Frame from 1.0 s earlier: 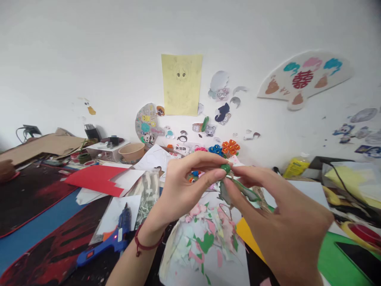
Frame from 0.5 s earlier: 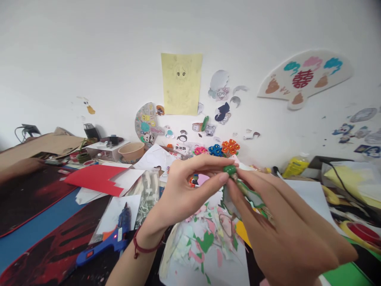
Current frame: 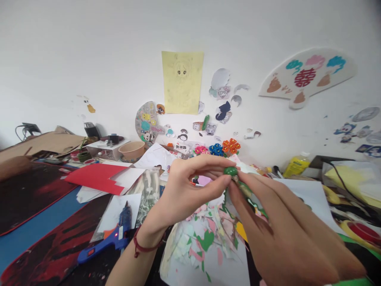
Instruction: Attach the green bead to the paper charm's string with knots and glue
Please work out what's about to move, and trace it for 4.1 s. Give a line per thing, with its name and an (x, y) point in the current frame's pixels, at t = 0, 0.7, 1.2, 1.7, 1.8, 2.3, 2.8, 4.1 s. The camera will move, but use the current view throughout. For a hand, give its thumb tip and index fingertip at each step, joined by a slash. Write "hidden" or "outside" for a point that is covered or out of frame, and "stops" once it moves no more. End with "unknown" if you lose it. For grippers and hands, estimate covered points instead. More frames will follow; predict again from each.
green paper charm: (250, 197) (246, 196) (238, 197) (237, 199) (237, 199) (236, 198) (234, 198) (238, 199)
left hand: (231, 179)/(237, 165) (234, 179)/(238, 165) (231, 182)/(237, 168) (231, 183)/(234, 171) stops
right hand: (234, 181)/(242, 180) (235, 183)/(244, 177) (238, 186)/(245, 177) (246, 196)/(244, 175) (243, 195)/(244, 175) (241, 190)/(241, 176) (236, 187)/(238, 175) (236, 191)/(241, 173)

